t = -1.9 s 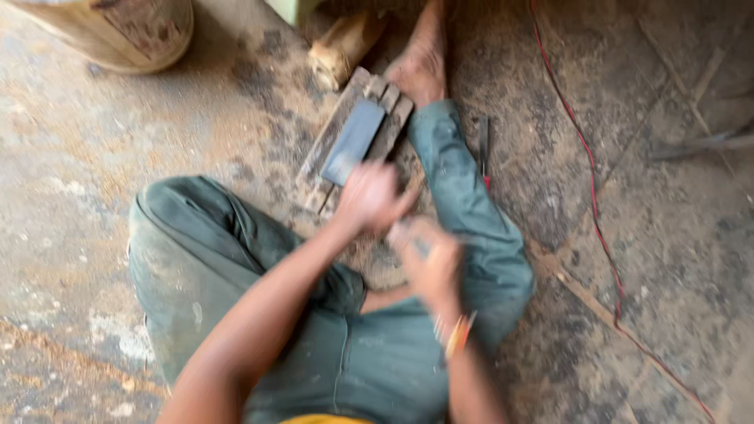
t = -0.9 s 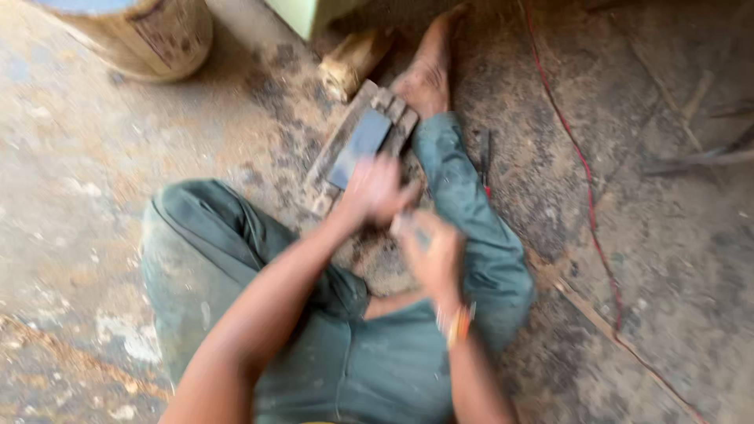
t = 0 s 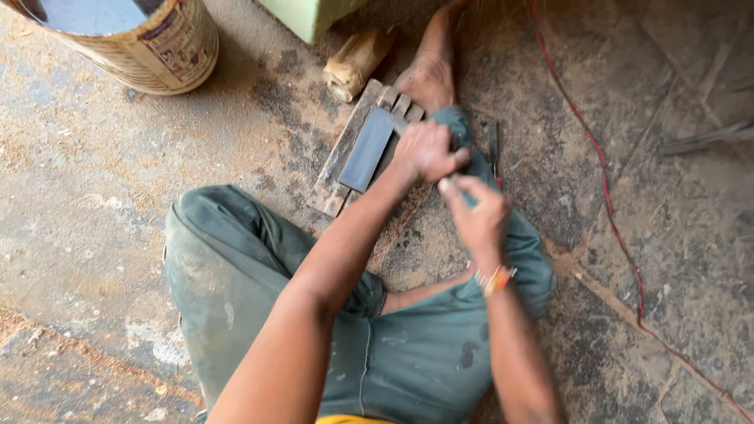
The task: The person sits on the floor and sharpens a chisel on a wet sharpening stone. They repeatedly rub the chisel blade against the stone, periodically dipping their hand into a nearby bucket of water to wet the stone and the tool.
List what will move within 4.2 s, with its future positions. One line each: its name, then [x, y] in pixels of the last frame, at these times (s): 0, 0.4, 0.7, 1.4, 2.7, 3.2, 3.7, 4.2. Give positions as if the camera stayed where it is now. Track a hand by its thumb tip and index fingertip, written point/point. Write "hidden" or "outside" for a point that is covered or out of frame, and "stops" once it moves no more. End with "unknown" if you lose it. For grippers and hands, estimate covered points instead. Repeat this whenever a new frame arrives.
chisel with teal and red handle: [438, 168] [433, 176] [397, 246] [433, 175] [391, 230] [398, 235] [393, 230] [391, 220]
left hand: [470, 158]/[437, 161] [459, 170]/[427, 174] [427, 231]/[396, 233] [452, 160]/[425, 170] [418, 215]/[387, 214] [431, 212]/[400, 210] [428, 209]/[393, 209] [426, 190]/[397, 197]
right hand: [446, 185]/[450, 182] [442, 194]/[448, 193] [404, 263]/[414, 255] [438, 189]/[447, 186] [396, 248]/[403, 242] [407, 248]/[413, 245] [404, 247]/[416, 242] [409, 230]/[418, 227]

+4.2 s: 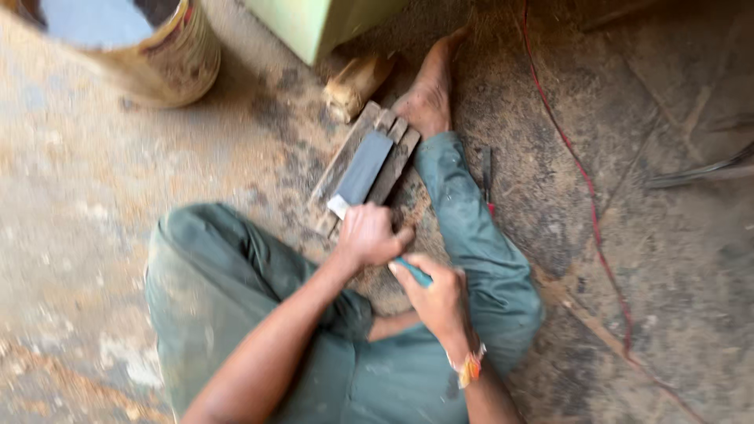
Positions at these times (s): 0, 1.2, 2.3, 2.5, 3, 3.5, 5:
chisel with teal and red handle: [383, 247] [399, 260] [377, 222] [283, 106] outside [375, 161] [371, 248]
left hand: [419, 218]/[389, 223] [394, 243]/[396, 225] [321, 189]/[329, 177] [265, 154]/[278, 152] [274, 153]/[286, 149] [279, 157]/[290, 156] [326, 186]/[312, 167]
right hand: [400, 259]/[409, 256] [414, 285]/[378, 305] [395, 255]/[371, 261] [314, 163]/[333, 146] outside [386, 204]/[407, 182] [384, 287]/[400, 265]

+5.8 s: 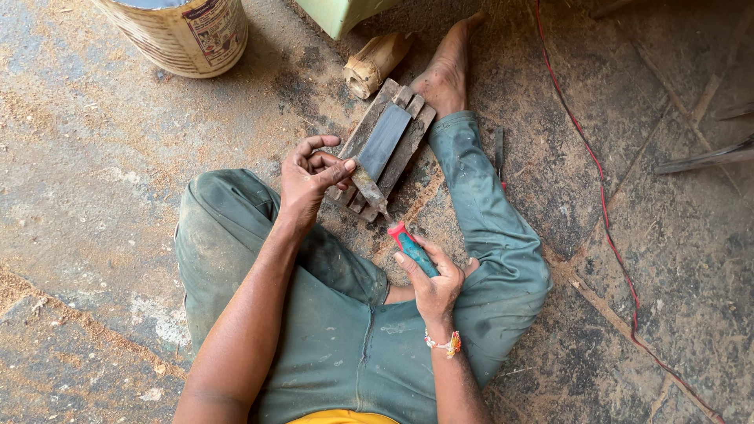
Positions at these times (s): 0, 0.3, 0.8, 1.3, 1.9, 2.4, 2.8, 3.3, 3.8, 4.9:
chisel with teal and red handle: [389, 220] [391, 218] [413, 215] [426, 180] [434, 170] [430, 164] [424, 173] [423, 173] [421, 171] [436, 174]
left hand: [349, 163]/[336, 140] [335, 153]/[330, 140] [451, 217]/[433, 204] [463, 169]/[423, 167] [467, 164]/[432, 162] [464, 157]/[434, 158] [451, 167]/[423, 162] [455, 167]/[428, 164] [450, 161]/[425, 161] [471, 163]/[435, 165]
right hand: [399, 256]/[414, 238] [403, 256]/[418, 239] [416, 242]/[428, 231] [434, 194]/[440, 188] [437, 191]/[443, 184] [435, 184]/[443, 176] [431, 187]/[439, 181] [430, 192]/[438, 185] [428, 190]/[436, 187] [439, 192]/[446, 185]

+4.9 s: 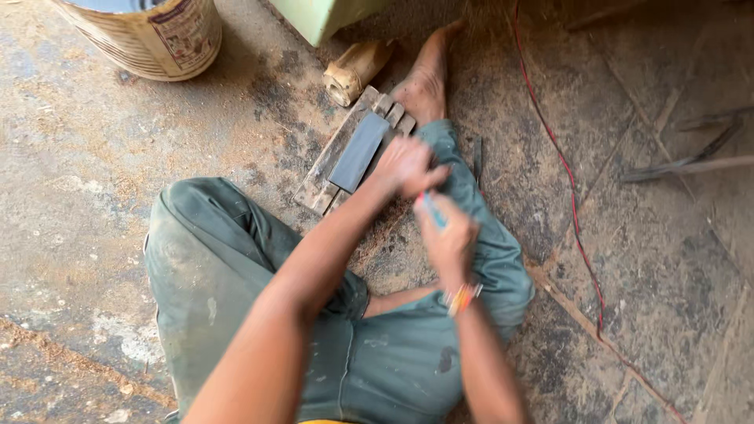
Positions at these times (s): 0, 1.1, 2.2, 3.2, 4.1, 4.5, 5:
chisel with teal and red handle: [416, 185] [389, 238] [384, 230] [387, 232] [370, 229] [399, 187] [402, 195]
left hand: [451, 174]/[415, 174] [421, 220]/[389, 220] [409, 222]/[383, 214] [415, 220]/[385, 214] [404, 209]/[370, 212] [430, 175]/[398, 174] [431, 181]/[401, 187]
right hand: [420, 204]/[426, 197] [392, 255]/[398, 250] [389, 251]/[397, 249] [389, 252]/[398, 249] [373, 249]/[381, 239] [397, 206]/[406, 201] [402, 214]/[409, 213]

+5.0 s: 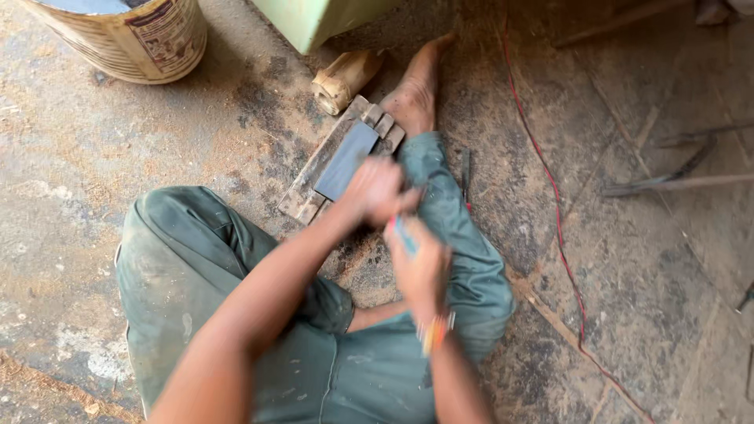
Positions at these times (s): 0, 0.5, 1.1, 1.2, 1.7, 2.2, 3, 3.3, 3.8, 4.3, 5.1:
chisel with teal and red handle: [390, 208] [391, 219] [365, 258] [384, 234] [378, 230] [374, 226] [388, 211] [402, 189] [405, 192] [408, 189] [362, 253]
left hand: [419, 195]/[390, 199] [421, 207]/[391, 209] [397, 240]/[372, 241] [407, 228]/[379, 224] [398, 226]/[369, 217] [398, 219]/[369, 213] [415, 195]/[384, 196] [424, 180]/[405, 181] [433, 183]/[406, 183] [434, 184]/[411, 183] [396, 232]/[366, 229]
right hand: [389, 229]/[396, 227] [392, 240]/[399, 239] [370, 273]/[380, 265] [385, 258]/[394, 254] [382, 253]/[392, 251] [377, 252]/[386, 252] [387, 234]/[396, 232] [408, 208]/[418, 205] [410, 211]/[418, 212] [416, 205]/[426, 201] [370, 263]/[381, 258]

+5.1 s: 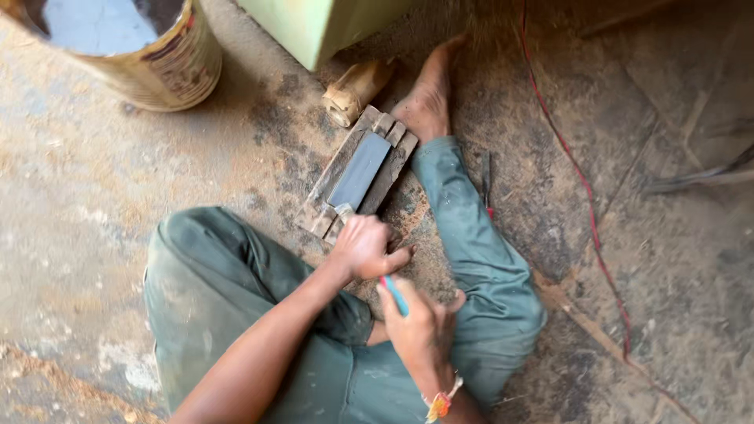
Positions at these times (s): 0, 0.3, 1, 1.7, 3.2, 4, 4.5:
chisel with teal and red handle: [377, 265] [427, 189] [380, 234] [369, 239] [385, 227] stops
left hand: [412, 242]/[383, 239] [464, 176]/[442, 178] [347, 193]/[326, 165] [331, 183]/[317, 165] outside [339, 202]/[368, 176] [344, 184]/[329, 155]
right hand: [384, 276]/[396, 270] [428, 208]/[443, 200] [387, 267]/[396, 265] [379, 270]/[388, 261] [391, 258]/[402, 253] [383, 258]/[395, 258] [387, 258]/[396, 258]

